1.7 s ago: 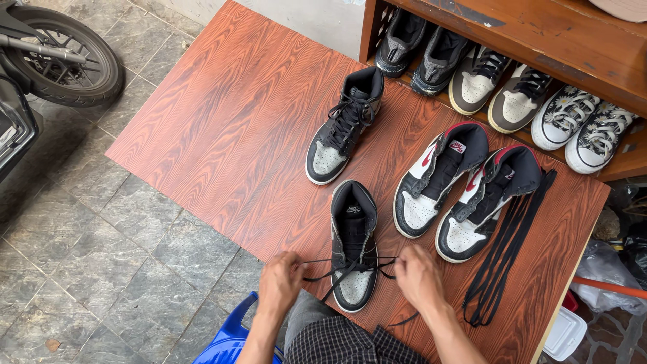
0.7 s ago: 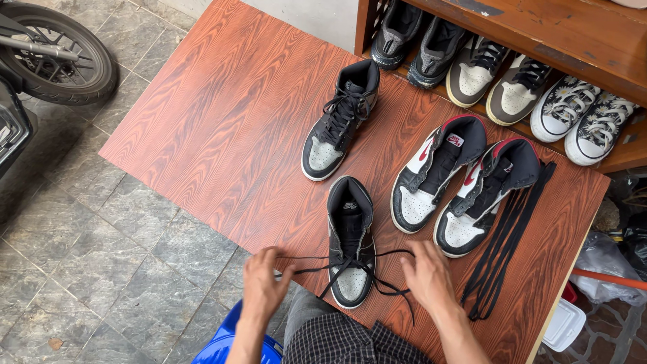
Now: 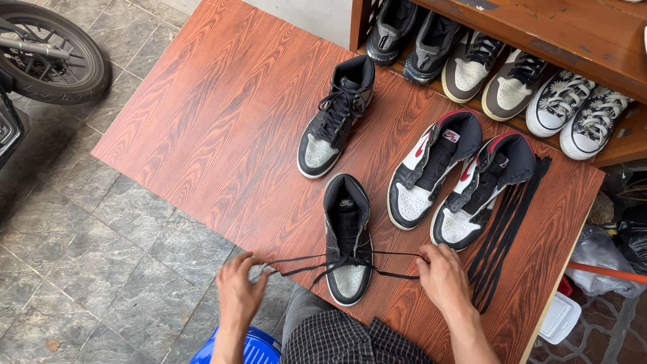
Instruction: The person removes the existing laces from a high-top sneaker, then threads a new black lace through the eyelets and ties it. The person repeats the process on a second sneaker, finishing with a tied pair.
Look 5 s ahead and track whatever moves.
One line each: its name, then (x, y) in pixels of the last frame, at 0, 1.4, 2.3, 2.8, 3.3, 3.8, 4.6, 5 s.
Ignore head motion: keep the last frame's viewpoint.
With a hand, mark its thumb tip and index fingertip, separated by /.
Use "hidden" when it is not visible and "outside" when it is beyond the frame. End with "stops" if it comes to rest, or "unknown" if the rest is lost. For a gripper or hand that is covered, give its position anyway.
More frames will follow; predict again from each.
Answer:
left hand: (270, 270)/(262, 260) (319, 268)/(315, 270) (332, 258)/(325, 261) (334, 257)/(330, 264) (335, 259)/(331, 266) (334, 263)/(327, 268) (323, 261)/(321, 252) (320, 258)/(315, 251)
right hand: (420, 262)/(423, 253) (418, 262)/(417, 263) (364, 266)/(366, 266) (360, 256)/(362, 261) (358, 258)/(363, 263) (361, 259)/(365, 266) (365, 265)/(369, 262) (364, 263)/(367, 249)

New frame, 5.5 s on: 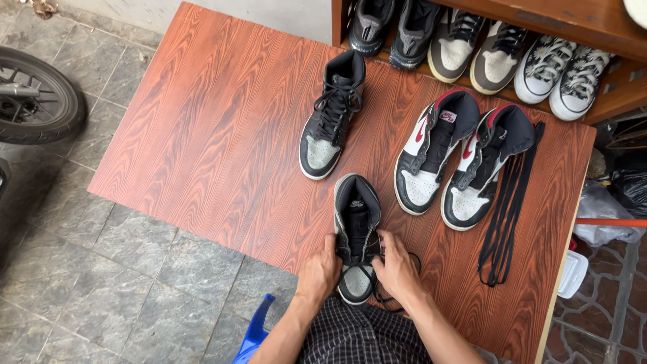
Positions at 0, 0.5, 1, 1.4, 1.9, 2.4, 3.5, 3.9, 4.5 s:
left hand: (333, 259)/(330, 240) (325, 258)/(321, 249) (309, 254)/(302, 246) (331, 260)/(326, 250) (292, 262)/(280, 249) (329, 259)/(323, 257) (261, 254)/(258, 251) (337, 259)/(328, 249) (276, 257)/(267, 242)
right hand: (380, 259)/(384, 230) (385, 254)/(382, 246) (392, 253)/(391, 253) (373, 259)/(375, 249) (420, 253)/(421, 244) (378, 255)/(378, 256) (442, 256)/(441, 258) (374, 261)/(376, 252) (425, 249)/(430, 237)

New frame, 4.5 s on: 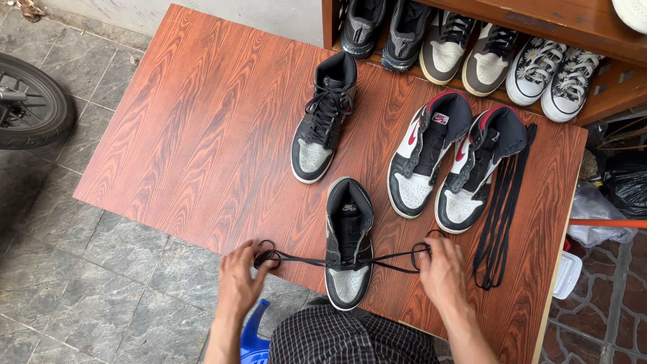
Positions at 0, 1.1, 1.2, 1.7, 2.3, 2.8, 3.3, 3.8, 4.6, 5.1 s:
black and grey high-top sneaker: (349, 243) (349, 243) (349, 243) (349, 243) (349, 243) (349, 243) (354, 238) (362, 242) (357, 245) (355, 244)
black shoelace: (349, 264) (352, 266) (353, 266) (361, 275) (357, 276) (366, 269) (359, 275) (330, 279) (318, 273) (348, 274)
left hand: (271, 262)/(262, 247) (338, 275)/(327, 261) (340, 281)/(331, 272) (371, 350)/(364, 332) (342, 280)/(341, 279) (343, 275)/(353, 273) (347, 282)/(354, 284) (264, 283)/(272, 296) (249, 269)/(245, 272) (328, 275)/(320, 262)
right hand: (422, 253)/(427, 241) (367, 272)/(370, 267) (368, 278)/(371, 274) (383, 295)/(371, 285) (358, 291)/(364, 292) (373, 274)/(378, 265) (361, 246)/(357, 233) (376, 245)/(375, 232) (367, 252)/(363, 238) (377, 266)/(374, 256)

